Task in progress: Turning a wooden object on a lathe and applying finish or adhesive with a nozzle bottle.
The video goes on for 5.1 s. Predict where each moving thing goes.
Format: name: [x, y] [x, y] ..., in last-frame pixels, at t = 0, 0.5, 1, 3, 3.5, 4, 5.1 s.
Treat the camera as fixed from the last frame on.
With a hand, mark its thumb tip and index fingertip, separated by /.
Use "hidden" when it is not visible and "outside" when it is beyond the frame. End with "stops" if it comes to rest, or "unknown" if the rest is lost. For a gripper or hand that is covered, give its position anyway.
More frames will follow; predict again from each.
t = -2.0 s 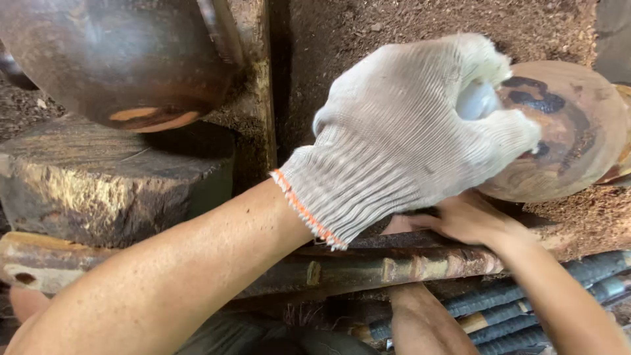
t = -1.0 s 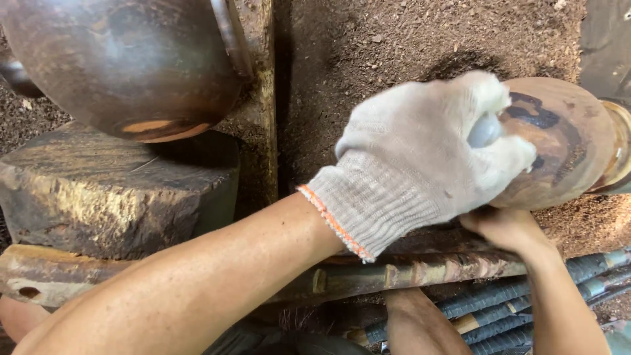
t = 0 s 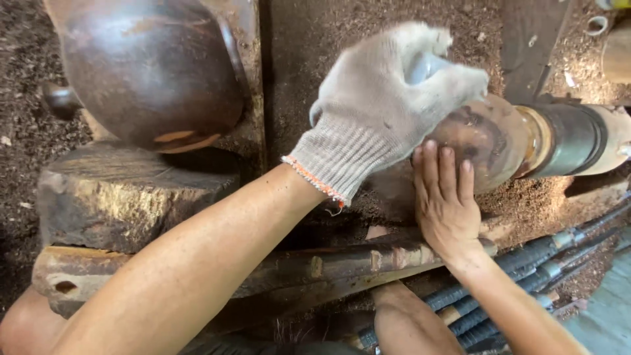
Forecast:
small plastic glue bottle with nozzle: [426, 68] [432, 70] [429, 74] [427, 92] [433, 90] [429, 103] [431, 99]
light brown turned wooden vase: [473, 145] [473, 145] [473, 145] hidden [493, 114] [511, 107] [491, 111]
left hand: [481, 83]/[443, 45] [485, 86]/[446, 46] [484, 92]/[448, 49] [468, 111]/[436, 77] [476, 105]/[442, 67] [465, 113]/[437, 76] [473, 119]/[447, 84]
right hand: [423, 179]/[424, 144] [406, 172]/[442, 131] [418, 212]/[414, 193] unknown

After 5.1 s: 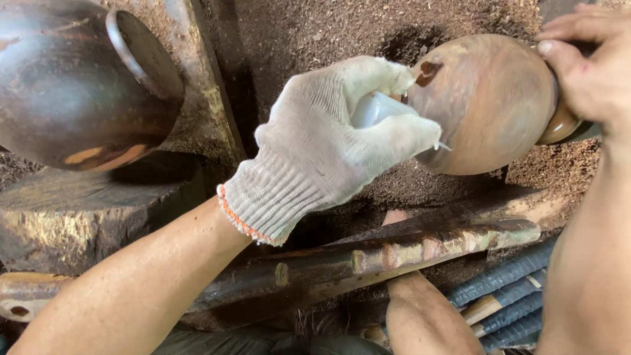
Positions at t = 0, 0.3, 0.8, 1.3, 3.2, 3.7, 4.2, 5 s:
small plastic glue bottle with nozzle: [380, 111] [358, 86] [357, 75] [320, 129] [358, 136] [357, 136] [348, 127] [334, 89]
light brown turned wooden vase: [483, 105] [475, 105] [478, 119] [482, 100] [484, 121] stops
left hand: [429, 137]/[404, 87] [402, 110]/[388, 79] [398, 102]/[376, 49] [349, 150]/[328, 94] [388, 154]/[371, 106] [386, 153]/[365, 117] [376, 141]/[352, 91] [362, 111]/[339, 39]
right hand: [558, 48]/[549, 34] [516, 42]/[520, 23] [593, 93]/[566, 57] [571, 35]/[564, 35] unknown

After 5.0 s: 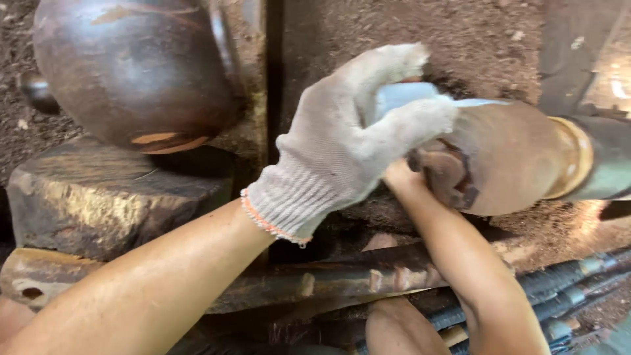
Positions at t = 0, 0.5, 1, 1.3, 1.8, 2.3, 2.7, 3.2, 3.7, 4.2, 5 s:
small plastic glue bottle with nozzle: [406, 100] [408, 95] [403, 101] [403, 110] [408, 104] [395, 97] [404, 137] [419, 159] [417, 154] [412, 150] [411, 150]
light brown turned wooden vase: [495, 158] [495, 158] [495, 158] [488, 177] [490, 180] [476, 174] [486, 168] [490, 157] [487, 159] [485, 154] [508, 159]
left hand: [438, 122]/[415, 59] [436, 116]/[416, 46] [434, 122]/[415, 50] [436, 131]/[417, 57] [444, 130]/[420, 51] [431, 118]/[411, 50] [438, 162]/[422, 104] [444, 182]/[437, 134] [443, 177]/[435, 128] [438, 169]/[428, 125] [440, 169]/[429, 116]
right hand: [353, 172]/[361, 149] [421, 236]/[413, 179] [434, 180]/[428, 146] [438, 189]/[448, 169] [428, 181]/[447, 156] [451, 214]/[488, 171] [496, 119]/[488, 106] [503, 100]/[502, 77] [512, 121]/[510, 103] [522, 130]/[525, 105] [522, 149]/[534, 116]

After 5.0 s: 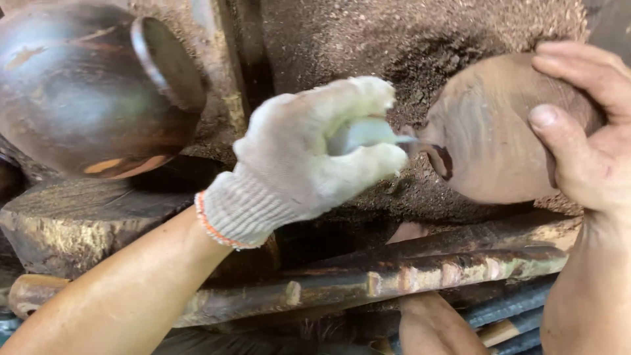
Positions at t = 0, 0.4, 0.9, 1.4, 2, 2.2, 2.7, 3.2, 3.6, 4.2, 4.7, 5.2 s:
small plastic glue bottle with nozzle: [363, 136] [379, 145] [385, 161] [386, 170] [359, 115] [356, 102] [369, 106] [357, 96] [350, 92] [345, 95] [342, 85] [348, 101]
light brown turned wooden vase: [508, 128] [518, 127] [508, 130] [500, 128] [514, 133] [514, 133] [514, 133] [520, 160] [513, 152] [531, 150] [513, 132] [524, 138]
left hand: [397, 156]/[383, 91] [411, 169]/[400, 110] [420, 182]/[415, 124] [419, 188]/[416, 131] [384, 146]/[362, 79] [387, 129]/[360, 38] [405, 133]/[387, 47] [392, 113]/[371, 31] [383, 111]/[371, 37] [366, 113]/[370, 47] [366, 117]/[368, 42] [374, 121]/[371, 49]
right hand: [530, 111]/[546, 64] [540, 93]/[544, 65] [538, 98]/[539, 68] [535, 92]/[533, 68] [494, 216]/[480, 187] [384, 218]/[386, 189] [376, 188]/[368, 169] [427, 172]/[421, 136] [425, 146]/[419, 122] [436, 154]/[396, 120] [418, 218]/[466, 156] [403, 198]/[439, 146]

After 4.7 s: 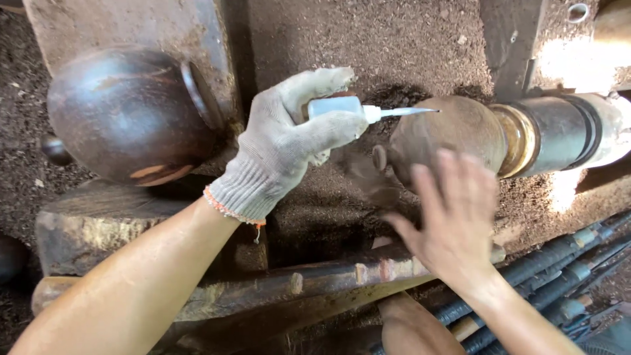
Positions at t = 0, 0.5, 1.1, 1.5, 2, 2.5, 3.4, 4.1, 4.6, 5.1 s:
small plastic glue bottle with nozzle: [335, 108] [339, 119] [331, 122] [343, 142] [353, 158] [352, 158] [370, 169] [370, 174] [370, 166] [366, 161]
light brown turned wooden vase: [448, 146] [457, 154] [458, 152] [454, 145] [454, 145] [454, 145] [454, 145] [444, 140] [441, 139] [434, 143]
left hand: [353, 127]/[349, 83] [358, 130]/[352, 88] [352, 135]/[346, 96] [367, 162]/[356, 114] [377, 176]/[373, 132] [377, 177]/[372, 130] [393, 186]/[389, 139] [392, 186]/[388, 143] [393, 184]/[389, 140] [388, 179]/[379, 134]
right hand: [389, 221]/[419, 167] [376, 210]/[400, 164] [374, 212]/[401, 168] [390, 242]/[398, 217] [386, 237]/[394, 209] [387, 238]/[393, 211] [386, 235]/[392, 210] [453, 165]/[460, 133] [467, 137]/[460, 109] [446, 87]/[439, 77]

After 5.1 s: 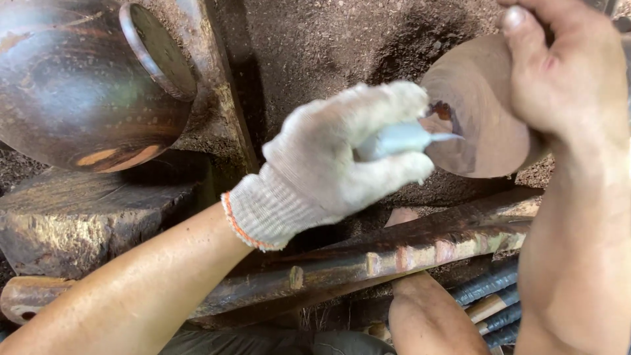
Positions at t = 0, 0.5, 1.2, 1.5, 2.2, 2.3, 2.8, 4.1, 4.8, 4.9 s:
small plastic glue bottle with nozzle: [394, 140] [370, 123] [391, 153] [384, 144] [384, 151] [385, 154] [380, 162] [316, 53] [355, 72] [347, 69]
light brown turned wooden vase: [493, 106] [502, 114] [490, 108] [491, 111] [489, 119] [488, 120] [496, 129] [496, 129] [520, 126] [524, 128]
left hand: [424, 167]/[415, 101] [405, 146]/[389, 79] [424, 175]/[416, 109] [414, 164]/[405, 100] [415, 171]/[412, 110] [415, 172]/[411, 114] [411, 182]/[410, 122] [375, 75]/outside [396, 95]/[365, 5] [401, 94]/outside
right hand: [521, 20]/[510, 3] [614, 92]/[562, 74] [567, 100]/[549, 76] [567, 107]/[550, 81] [559, 89]/[547, 69] [559, 89]/[548, 69] [586, 111]/[562, 91] [436, 244]/[425, 200] [447, 133]/[435, 92] [441, 141]/[438, 116]

